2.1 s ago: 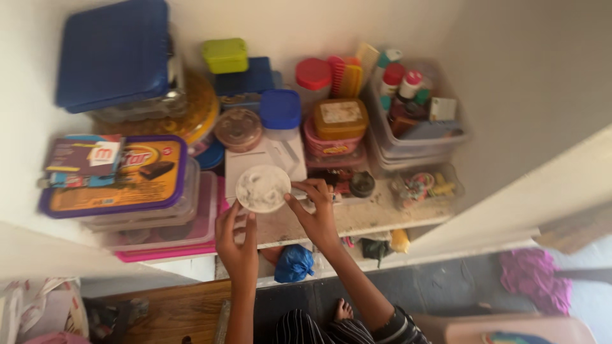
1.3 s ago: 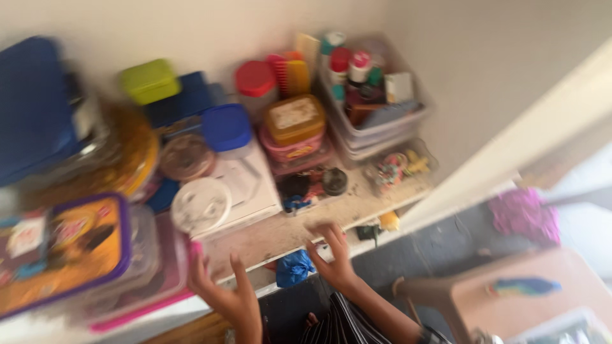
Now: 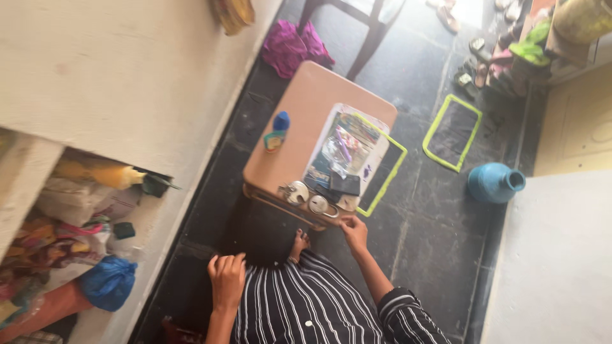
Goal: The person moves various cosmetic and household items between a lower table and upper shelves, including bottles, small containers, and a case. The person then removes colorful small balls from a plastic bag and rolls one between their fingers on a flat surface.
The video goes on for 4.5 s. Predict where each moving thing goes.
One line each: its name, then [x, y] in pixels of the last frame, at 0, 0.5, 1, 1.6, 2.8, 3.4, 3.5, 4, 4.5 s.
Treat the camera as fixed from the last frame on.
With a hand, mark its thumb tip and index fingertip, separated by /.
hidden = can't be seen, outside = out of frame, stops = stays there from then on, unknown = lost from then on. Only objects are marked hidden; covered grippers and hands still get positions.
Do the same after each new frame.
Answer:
small black notebook: [344, 183] [344, 183] [367, 185] [376, 185] [134, 323] outside outside hidden hidden
left hand: [245, 263]/[243, 254] [281, 223]/[284, 219] [305, 224]/[306, 220] [306, 215]/[305, 211] [143, 341]/[143, 319] outside outside outside outside
right hand: [339, 219]/[342, 215] [340, 216]/[340, 209] [365, 186]/[360, 197] [376, 187]/[380, 196] [150, 324]/[144, 302] outside outside outside outside

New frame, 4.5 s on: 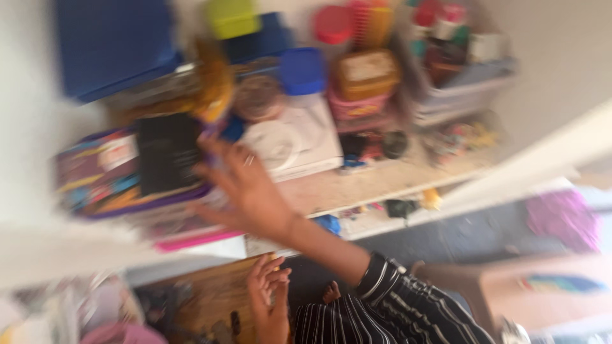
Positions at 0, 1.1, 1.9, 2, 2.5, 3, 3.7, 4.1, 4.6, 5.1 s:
blue oil bottle: [570, 283] [570, 283] [572, 263] [580, 267] [560, 283] [489, 286] [349, 194] [314, 174] [292, 178] [291, 185]
teal and yellow tube: [540, 283] [540, 283] [532, 280] [523, 287] [442, 264] [294, 204] [274, 178] [264, 176] stops
left hand: [282, 281]/[266, 259] [538, 297]/[532, 278] [534, 280]/[533, 280] [525, 287]/[523, 286] [441, 276]/[437, 272] [276, 201]/[275, 195] [253, 174]/[253, 165] [267, 194]/[244, 180] [306, 207]/[289, 196] [310, 219]/[293, 207]
right hand: [197, 205]/[203, 169] [557, 315]/[560, 310] [561, 267]/[580, 252] [566, 265]/[579, 254] [546, 279]/[557, 266] [476, 292]/[485, 270] [336, 210]/[344, 177] [311, 197]/[321, 162] [310, 200]/[313, 178] [338, 228]/[342, 209]

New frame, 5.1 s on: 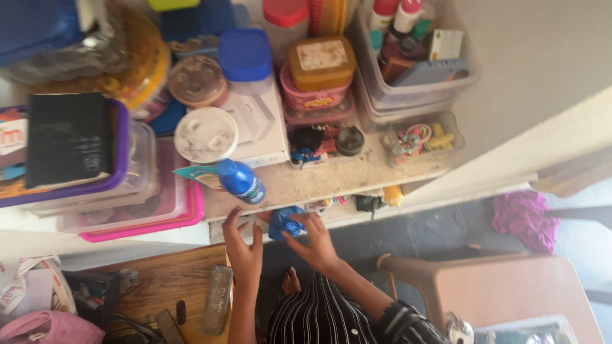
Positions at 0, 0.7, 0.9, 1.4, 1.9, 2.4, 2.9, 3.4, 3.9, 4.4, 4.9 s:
small round steel padlock: outside outside outside outside outside outside outside [480, 316] [396, 220] [397, 145] [401, 155]
left hand: [257, 223]/[239, 210] [269, 214]/[236, 210] [304, 239]/[291, 236] [500, 322]/[504, 314] [466, 333]/[462, 323] [453, 328]/[449, 321] [485, 320]/[475, 320] [470, 314]/[459, 291] [399, 225]/[383, 201] [400, 175]/[388, 154] [397, 171]/[382, 154]
right hand: [285, 234]/[292, 215] outside outside outside outside outside outside [492, 290]/[486, 279] [411, 203]/[408, 188] [409, 138]/[415, 131] [414, 150]/[428, 136]

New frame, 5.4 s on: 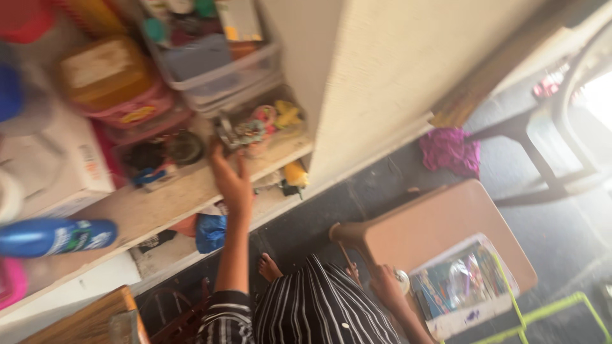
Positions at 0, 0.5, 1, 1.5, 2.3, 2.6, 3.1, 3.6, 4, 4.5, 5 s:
blue oil bottle: [55, 237] [55, 237] [55, 237] [55, 237] [55, 237] [55, 237] [55, 237] [55, 237] [55, 237] [55, 237] [56, 253]
small round steel padlock: [228, 134] [218, 146] [224, 152] [230, 158] [229, 140] [228, 146] stops
large round steel padlock with keys: [401, 281] [394, 272] [391, 271] [393, 266] [367, 241] [322, 249] [220, 274] [165, 223] [148, 221] [132, 221] [115, 217]
left hand: [240, 152]/[219, 142] [247, 162]/[213, 149] [242, 161]/[219, 143] [244, 167]/[238, 146] [236, 173]/[232, 139] [259, 206]/[243, 183] [177, 285]/[205, 265] [139, 242]/[161, 240] [130, 242]/[143, 244] [90, 251]/[49, 273] [77, 246]/[43, 261]
right hand: [368, 277]/[375, 263] [399, 282]/[408, 279] [386, 277]/[406, 259] [386, 273]/[406, 253] [355, 261]/[371, 224] [311, 283]/[319, 224] [228, 302]/[214, 254] [164, 247]/[162, 202] [156, 235]/[158, 206] [141, 241]/[135, 203] [123, 231]/[122, 207]

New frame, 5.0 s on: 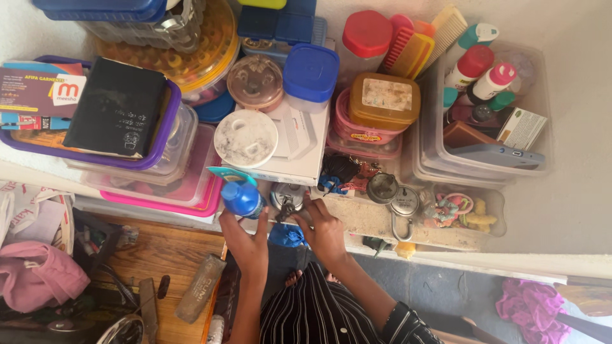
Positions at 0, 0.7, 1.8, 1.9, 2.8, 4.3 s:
blue oil bottle: [243, 199] [237, 211] [391, 211] [399, 208] [417, 189] [421, 191]
teal and yellow tube: [230, 176] [230, 176] [230, 176] [230, 176] [230, 176] [202, 281]
small round steel padlock: [404, 203] [404, 203] [404, 203] [404, 203] [422, 249] [247, 218]
left hand: [267, 209]/[239, 203] [263, 216]/[235, 209] [383, 231]/[373, 201] [389, 229]/[379, 200] [396, 217]/[398, 205] [181, 294]/[170, 297]
right hand: [295, 216]/[305, 198] [296, 240]/[306, 213] [390, 238]/[409, 220] [395, 238]/[408, 227] [432, 238]/[432, 247] [240, 243]/[245, 235]

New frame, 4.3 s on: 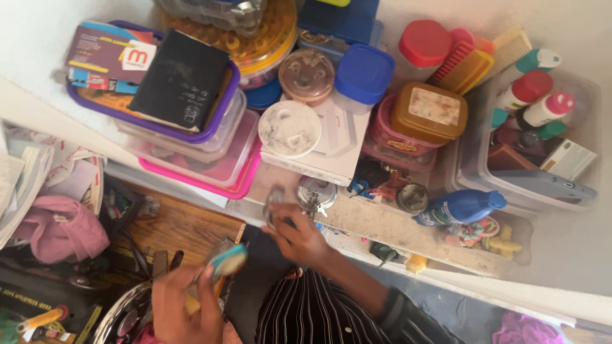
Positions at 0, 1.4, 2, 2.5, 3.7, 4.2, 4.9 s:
teal and yellow tube: [229, 259] [260, 269] [266, 269] [267, 268] [286, 262] [301, 259] [418, 224]
small round steel padlock: [274, 206] [274, 184] [278, 173] [285, 176] [293, 177] stops
left hand: [209, 268]/[199, 269] [249, 279]/[244, 276] [254, 280]/[251, 277] [256, 280]/[252, 276] [279, 271]/[275, 267] [294, 266]/[291, 262] [424, 216]/[421, 210]
right hand: [266, 229]/[271, 222] [267, 201]/[271, 186] [264, 203]/[261, 197] [257, 198]/[261, 194] [318, 217]/[337, 200] [322, 213]/[335, 206] [418, 287]/[424, 283]

